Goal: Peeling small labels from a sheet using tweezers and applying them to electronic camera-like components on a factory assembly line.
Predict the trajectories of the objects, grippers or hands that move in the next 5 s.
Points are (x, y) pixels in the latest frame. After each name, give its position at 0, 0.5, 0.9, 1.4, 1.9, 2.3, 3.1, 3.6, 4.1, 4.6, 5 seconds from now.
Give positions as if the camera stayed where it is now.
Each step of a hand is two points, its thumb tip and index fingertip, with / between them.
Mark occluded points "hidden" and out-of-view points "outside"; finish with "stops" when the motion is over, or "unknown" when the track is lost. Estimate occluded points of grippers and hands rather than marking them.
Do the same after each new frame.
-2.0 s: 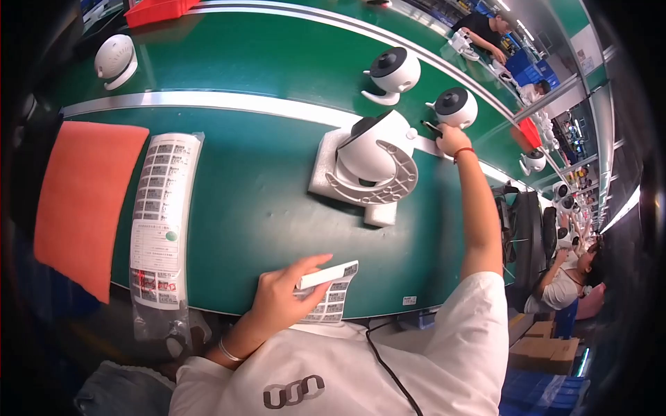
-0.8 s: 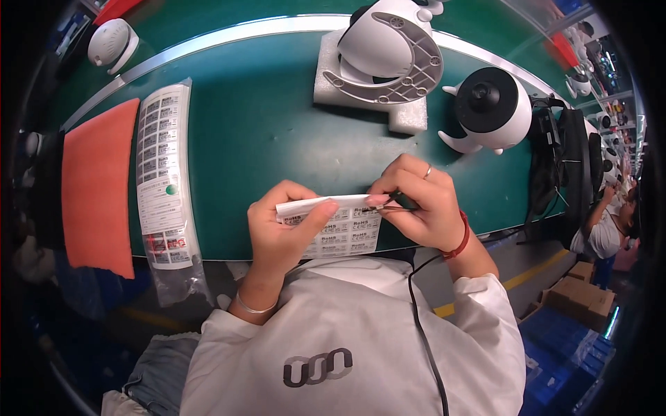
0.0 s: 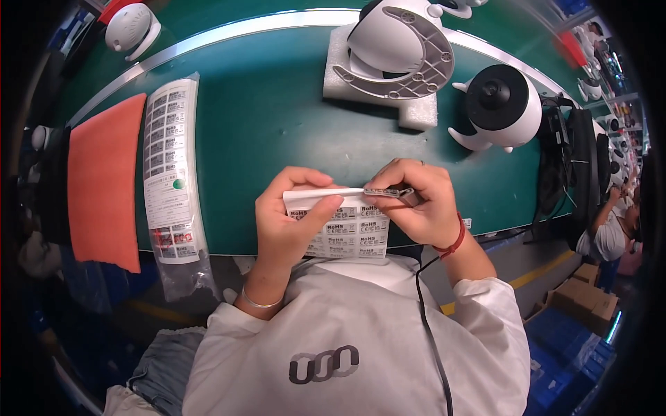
sheet of small printed labels: (341, 223) (345, 219) (348, 216) (350, 219) (345, 223) (346, 223) (348, 224) (346, 227) (353, 229) stops
black tweezers: (390, 192) (468, 201) (480, 216) (458, 220) (409, 167) (407, 159) (406, 146) (479, 142) outside outside (291, 12)
white round camera with crescent base: (395, 49) (395, 49) (395, 49) (395, 49) (395, 49) (395, 49) (395, 49) (395, 49) outside outside outside
white round camera with crescent base: (131, 30) (131, 30) (131, 30) (131, 30) (131, 30) (131, 30) (131, 30) (131, 30) (131, 30) (131, 30) outside
right hand: (370, 199)/(371, 189) (430, 186)/(444, 184) (448, 215)/(452, 192) (430, 208)/(429, 200) (402, 148)/(396, 122) (395, 138)/(388, 114) (391, 125)/(386, 106) (446, 123)/(428, 115) (417, 0)/outside outside (302, 12)/(299, 1)

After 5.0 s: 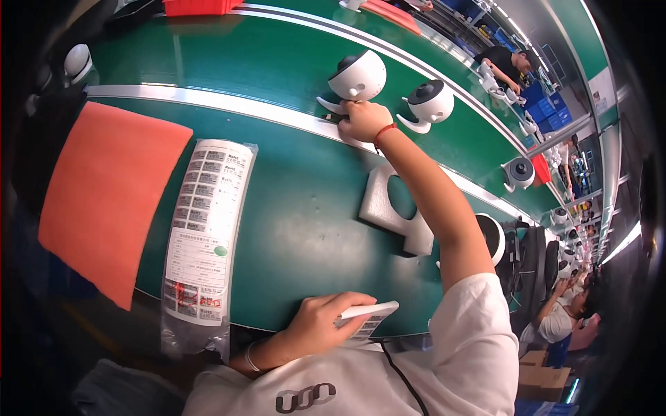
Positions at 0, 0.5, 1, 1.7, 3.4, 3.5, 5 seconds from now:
sheet of small printed labels: (366, 320) (360, 310) (357, 305) (370, 312) (383, 312) (383, 313) (384, 318)
black tweezers: (336, 118) (457, 180) (453, 205) (416, 316) (464, 321) (464, 327) (431, 274)
white round camera with crescent base: (356, 81) (443, 176) (439, 203) (431, 201) stops
left hand: (364, 315)/(368, 302) (357, 300)/(347, 275) (345, 292)/(338, 262) (370, 299)/(357, 283) (372, 295)/(370, 268) (373, 296)/(371, 269) (368, 309)/(371, 279)
right hand: (346, 123)/(346, 109) (442, 190)/(447, 178) (450, 207)/(461, 195) (380, 308)/(387, 289) (434, 309)/(445, 296) (428, 315)/(440, 303) (422, 258)/(423, 251)

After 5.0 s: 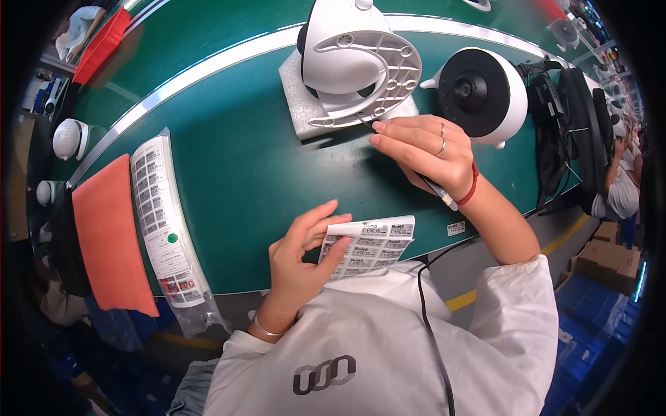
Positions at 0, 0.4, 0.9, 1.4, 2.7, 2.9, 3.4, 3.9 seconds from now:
sheet of small printed labels: (369, 246) (370, 247) (372, 247) (373, 250) (367, 247) (361, 249) (352, 245) (350, 243)
black tweezers: (413, 170) (434, 142) (387, 177) (424, 25) (470, 159) (477, 146) (384, 56) (429, 19)
white round camera with crescent base: (480, 96) (480, 96) (480, 96) (480, 96) (485, 99) (480, 77) (347, 58) (353, 47)
white round camera with crescent base: (358, 64) (358, 64) (358, 64) (352, 55) outside stops
left hand: (346, 239)/(331, 200) (346, 239)/(332, 200) (349, 240)/(338, 205) (356, 246)/(349, 212) (337, 239)/(326, 209) (330, 237)/(319, 208) (322, 229)/(309, 201) (315, 230)/(303, 208)
right hand: (394, 147)/(383, 138) (391, 139)/(387, 120) (376, 154)/(362, 141) (406, 50)/(399, 28) (482, 170)/(471, 140) (486, 140)/(477, 120) (379, 63)/(377, 41) (380, 78)/(383, 22)

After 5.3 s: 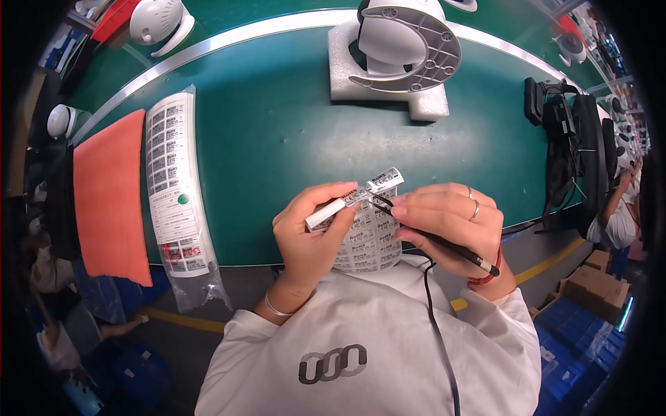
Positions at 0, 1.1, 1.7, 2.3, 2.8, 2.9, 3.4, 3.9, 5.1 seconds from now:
sheet of small printed labels: (364, 223) hidden (374, 232) (370, 243) (369, 241) (372, 237) (374, 242) (370, 244) (358, 224)
black tweezers: (435, 238) (433, 152) (433, 135) (460, 34) outside outside (306, 11) (307, 11) (414, 187)
white round camera with crescent base: (404, 44) (404, 44) (404, 44) (402, 26) outside outside outside stops
white round camera with crescent base: (159, 23) (159, 23) (159, 23) (159, 23) (159, 23) (159, 23) (159, 23) outside (379, 65)
right hand: (400, 236)/(404, 212) (426, 131)/(412, 112) (416, 118)/(416, 101) (452, 46)/(454, 30) outside outside (305, 19)/(305, 4) (318, 6)/(318, 2) (379, 191)/(381, 169)

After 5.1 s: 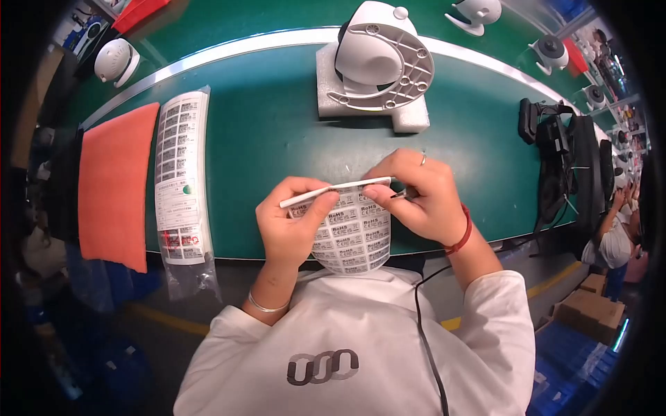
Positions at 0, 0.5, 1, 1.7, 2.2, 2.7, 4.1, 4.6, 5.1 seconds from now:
sheet of small printed labels: (349, 226) (348, 228) (344, 231) (345, 229) (342, 228) (349, 226) (339, 245) (337, 249) (335, 251)
black tweezers: (402, 193) (413, 190) (414, 204) (427, 206) (464, 221) (439, 224) (412, 165) (385, 161) (402, 46)
left hand: (334, 194)/(323, 186) (338, 196)/(321, 168) (334, 197)/(313, 166) (336, 203)/(314, 165) (335, 202)/(313, 164) (337, 208)/(320, 167) (334, 225)/(326, 188) (336, 221)/(329, 189) (339, 220)/(334, 189)
right hand: (369, 196)/(372, 176) (370, 193)/(375, 184) (364, 201)/(371, 189) (383, 202)/(380, 186) (442, 224)/(441, 201) (408, 219)/(411, 203) (394, 142)/(391, 123) (381, 144)/(375, 121) (437, 73)/(438, 55)

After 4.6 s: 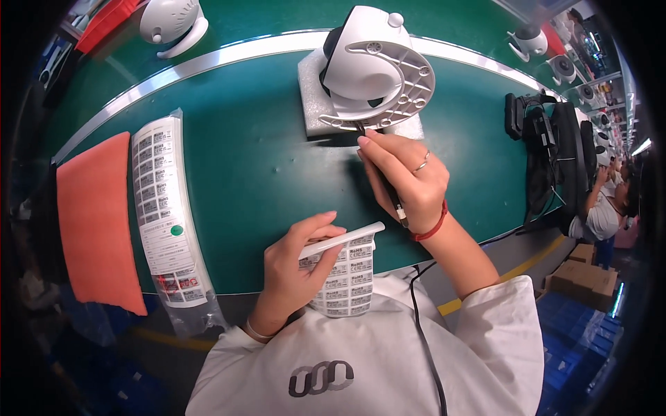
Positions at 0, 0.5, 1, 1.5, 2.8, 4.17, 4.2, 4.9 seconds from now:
sheet of small printed labels: (343, 272) (341, 275) (339, 275) (343, 272) (349, 258) (362, 253) stops
black tweezers: (385, 179) (390, 50) outside (253, 37) (410, 247) (468, 202) (462, 199) (429, 251)
white round camera with crescent base: (376, 70) (382, 65) outside outside stops
white round camera with crescent base: (173, 24) (173, 24) (173, 24) (200, 11) (374, 79) stops
left hand: (337, 243)/(329, 213) (341, 242)/(335, 213) (345, 238)/(341, 215) (347, 242)/(343, 221) (340, 232)/(326, 235) (337, 229)/(335, 210) (337, 229)/(334, 209) (348, 232)/(327, 190)
right hand: (379, 160)/(373, 139) (441, 89)/(440, 68) outside (248, 45)/(254, 26) (374, 248)/(373, 199) (450, 198)/(446, 192) (444, 209)/(446, 194) (399, 249)/(400, 234)

